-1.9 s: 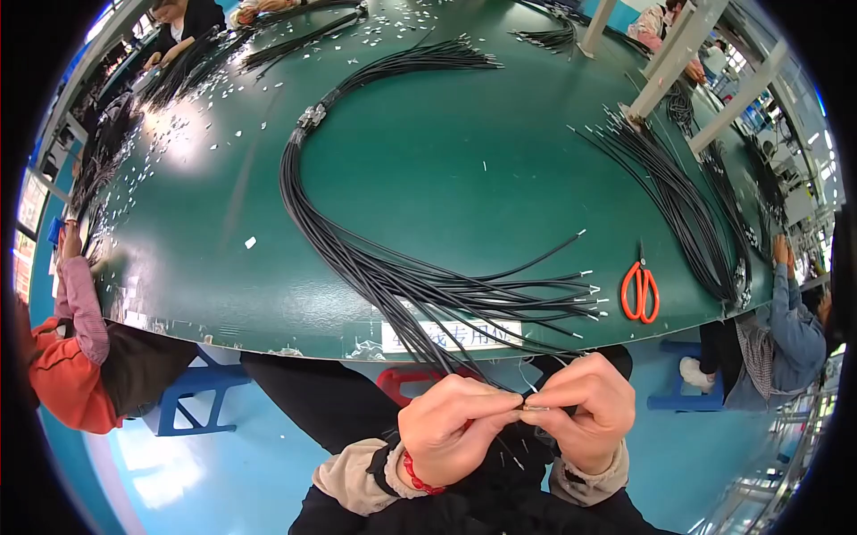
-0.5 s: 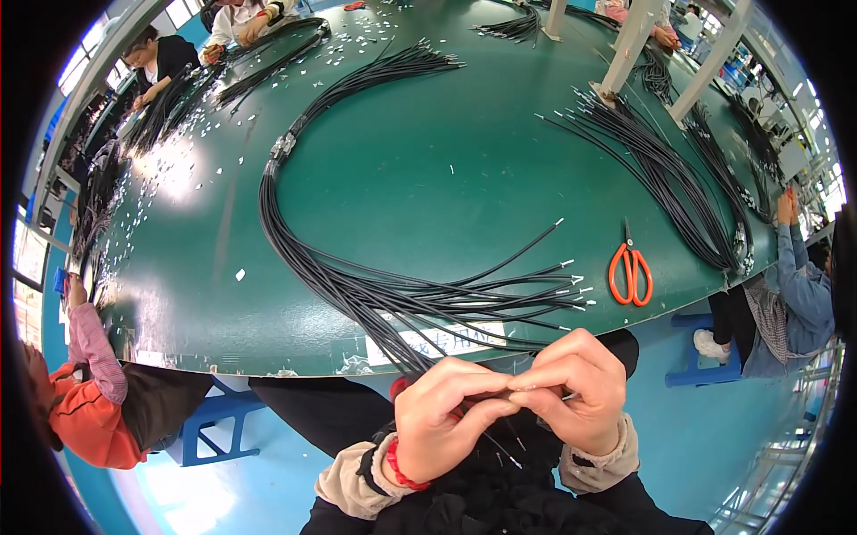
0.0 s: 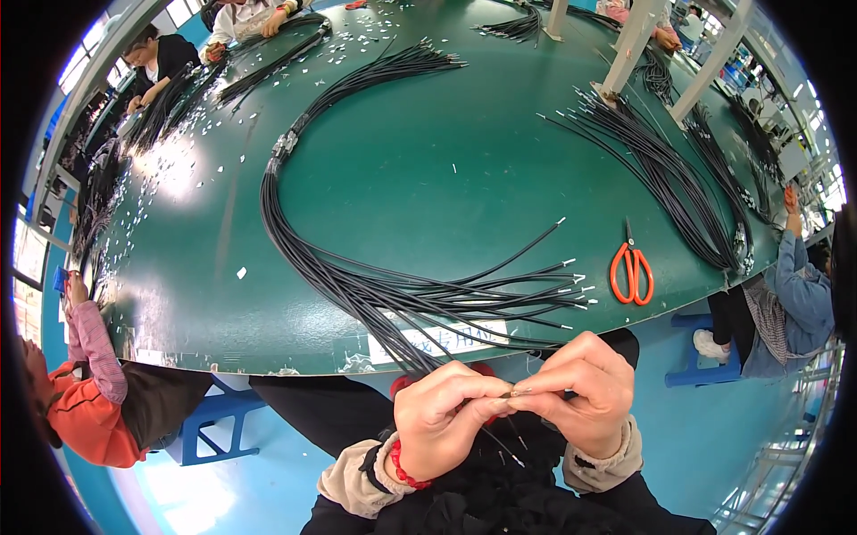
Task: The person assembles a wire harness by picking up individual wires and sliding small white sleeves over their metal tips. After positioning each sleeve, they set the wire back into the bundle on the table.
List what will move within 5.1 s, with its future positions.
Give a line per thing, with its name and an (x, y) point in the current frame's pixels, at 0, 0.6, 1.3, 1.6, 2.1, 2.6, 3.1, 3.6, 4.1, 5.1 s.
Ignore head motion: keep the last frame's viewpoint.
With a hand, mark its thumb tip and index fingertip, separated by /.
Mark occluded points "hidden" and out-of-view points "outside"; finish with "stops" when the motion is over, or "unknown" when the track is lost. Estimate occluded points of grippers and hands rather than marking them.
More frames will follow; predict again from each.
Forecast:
black wire with metal tip: (443, 352) (440, 340) (454, 333) (480, 329) (578, 335) hidden hidden hidden hidden hidden
black wire with metal tip: (495, 345) (495, 345) (495, 345) (495, 345) (535, 337) (503, 339) (486, 342) (478, 343) stops
left hand: (504, 397)/(500, 389) (500, 375)/(498, 369) (514, 386)/(514, 375) (542, 382)/(547, 368) (625, 377)/(628, 367) (659, 325)/(670, 309) (662, 331)/(672, 321) (642, 334)/(645, 326) (640, 342)/(640, 331) (637, 340)/(638, 332)
right hand: (513, 396)/(525, 380) (509, 379)/(515, 365) (516, 372)/(526, 363) (558, 342)/(558, 341) (657, 314)/(659, 310) (679, 318)/(679, 318) (687, 335)/(688, 316) (649, 342)/(657, 326) (649, 341)/(655, 323) (646, 340)/(641, 316)

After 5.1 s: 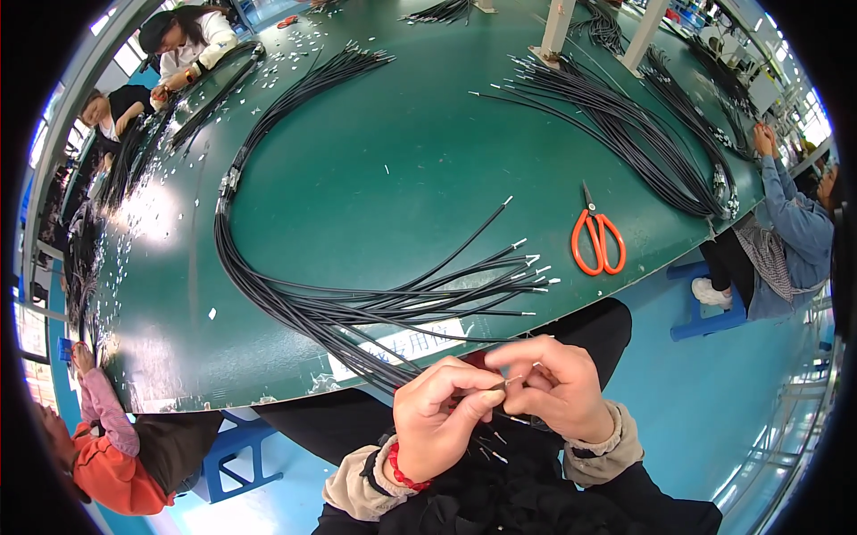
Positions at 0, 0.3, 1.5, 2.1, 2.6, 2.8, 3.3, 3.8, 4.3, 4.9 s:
left hand: (494, 391)/(494, 382) (485, 387)/(484, 364) (491, 390)/(495, 372) (485, 392)/(487, 375) (487, 391)/(483, 382) (491, 390)/(489, 385) (495, 395)/(496, 377) unknown
right hand: (502, 393)/(496, 361) (531, 378)/(514, 355) (508, 415)/(544, 392) (497, 430)/(523, 395) (490, 416)/(519, 388) (492, 412)/(520, 386) (497, 408)/(521, 385) (494, 410)/(519, 387) (499, 406)/(521, 379) (510, 397)/(525, 378)

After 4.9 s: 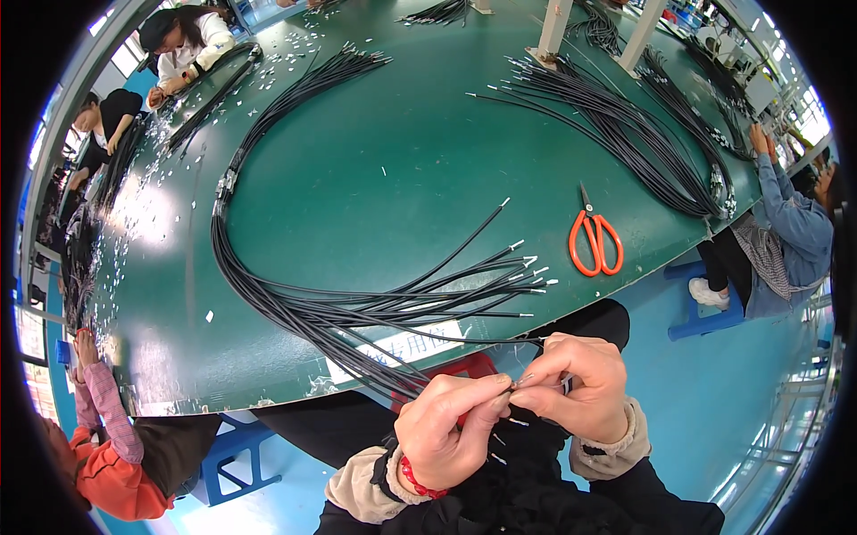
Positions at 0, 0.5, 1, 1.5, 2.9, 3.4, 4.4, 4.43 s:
black wire with metal tip: (416, 370) (412, 373) (407, 378) (409, 375) (384, 378) (347, 388) (326, 397) (326, 398)
left hand: (502, 391)/(499, 376) (500, 391)/(492, 377) (495, 397)/(487, 386) (497, 396)/(494, 387) (470, 414)/(459, 401) (432, 419)/(416, 412) (413, 463)/(419, 453) (412, 464)/(419, 455)
right hand: (508, 402)/(524, 382) (505, 413)/(520, 396) (501, 409)/(514, 389) (506, 401)/(517, 387) (474, 411)/(480, 397) (435, 424)/(436, 415) (418, 455)/(421, 441) (419, 458)/(420, 444)

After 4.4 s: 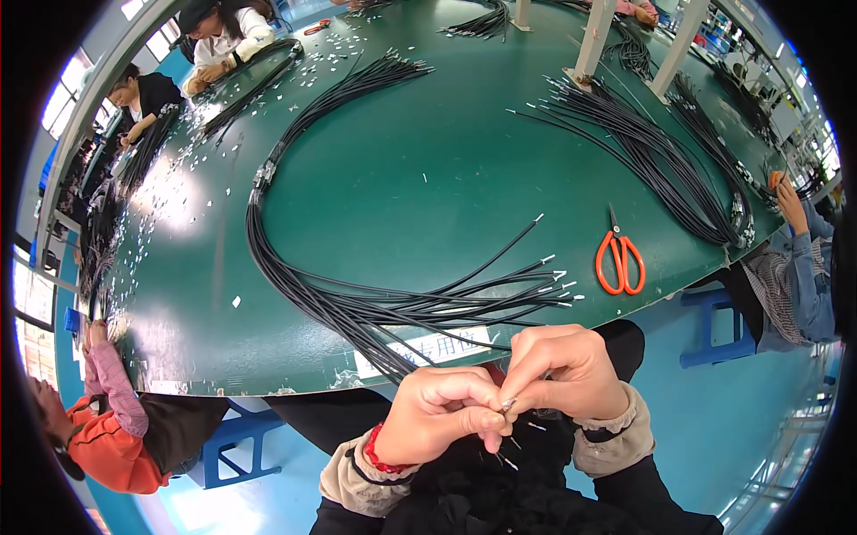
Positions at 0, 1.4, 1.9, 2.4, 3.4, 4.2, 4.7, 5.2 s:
black wire with metal tip: (423, 357) (535, 339) hidden hidden hidden hidden hidden hidden
black wire with metal tip: (495, 346) (538, 334) (592, 348) (552, 383) (531, 385) (507, 396) (498, 397) (482, 386)
thin white sleeve strip: hidden hidden (666, 338) (642, 360) (602, 384) (585, 362) (589, 358) (592, 354)
left hand: (497, 416)/(502, 408) (601, 385)/(607, 374) (608, 349)/(617, 331) (559, 379)/(559, 363) (554, 370)/(552, 359) (553, 377)/(553, 365) (551, 383)/(544, 374) (540, 373)/(536, 357)
right hand: (503, 409)/(508, 395) (620, 322)/(621, 320) (632, 331)/(639, 327) (581, 377)/(593, 333) (553, 377)/(564, 359) (533, 401)/(576, 283) (534, 418)/(531, 348) (575, 360)/(567, 342)

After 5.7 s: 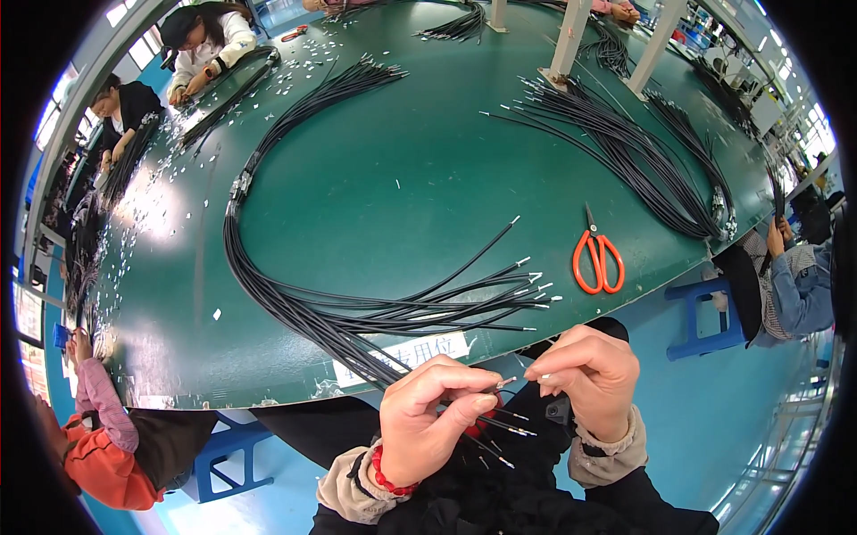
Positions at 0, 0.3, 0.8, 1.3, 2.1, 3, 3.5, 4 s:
black wire with metal tip: (453, 397) (456, 396) (455, 399) (463, 397) (468, 397) (477, 403) stops
left hand: (488, 393)/(487, 379) (490, 390)/(492, 375) (488, 389)/(486, 372) (493, 389)/(490, 372) (494, 394)/(499, 378) (498, 393)/(505, 376) (504, 396)/(504, 374) (510, 396)/(507, 386)
right hand: (539, 364)/(542, 364) (520, 384)/(536, 374) (495, 419)/(524, 390) (498, 402)/(522, 385) (501, 391)/(524, 378) (513, 394)/(538, 382) (509, 386)/(532, 370) (509, 426)/(529, 412)

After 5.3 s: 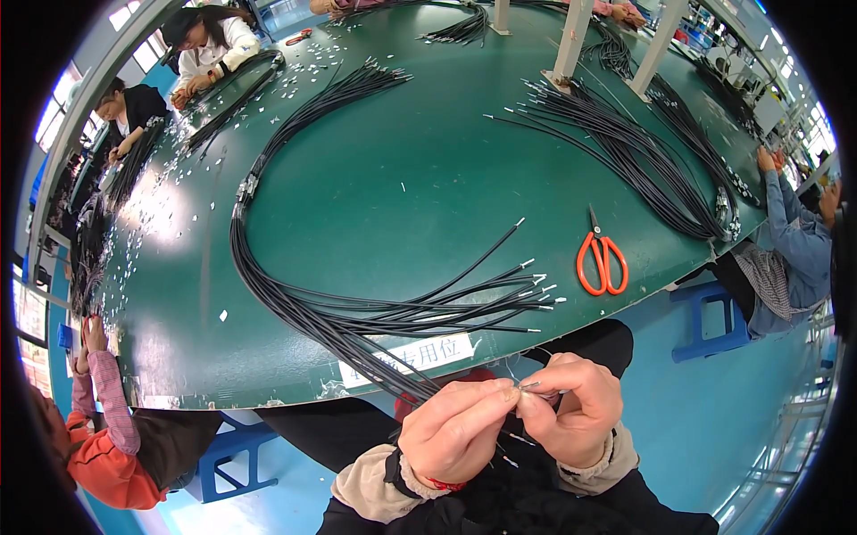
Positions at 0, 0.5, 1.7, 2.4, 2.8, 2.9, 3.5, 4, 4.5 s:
black wire with metal tip: (479, 399) (489, 394) (469, 408) (456, 418) (459, 411) (460, 411) (450, 412) (465, 415) (519, 401)
thin white sleeve strip: hidden hidden hidden hidden hidden hidden hidden (552, 392) (578, 409)
left hand: (512, 395)/(505, 394) (512, 388)/(516, 375) (502, 397)/(493, 383) (495, 420)/(484, 404) (491, 402)/(482, 389) (493, 404)/(484, 390) (484, 416)/(484, 406) (502, 423)/(504, 414) (544, 413)/(542, 395)
right hand: (513, 393)/(531, 381) (518, 388)/(540, 380) (504, 396)/(512, 385) (493, 409)/(502, 397) (494, 399)/(505, 389) (496, 402)/(507, 392) (486, 405)/(492, 397) (503, 416)/(509, 401) (547, 416)/(552, 404)

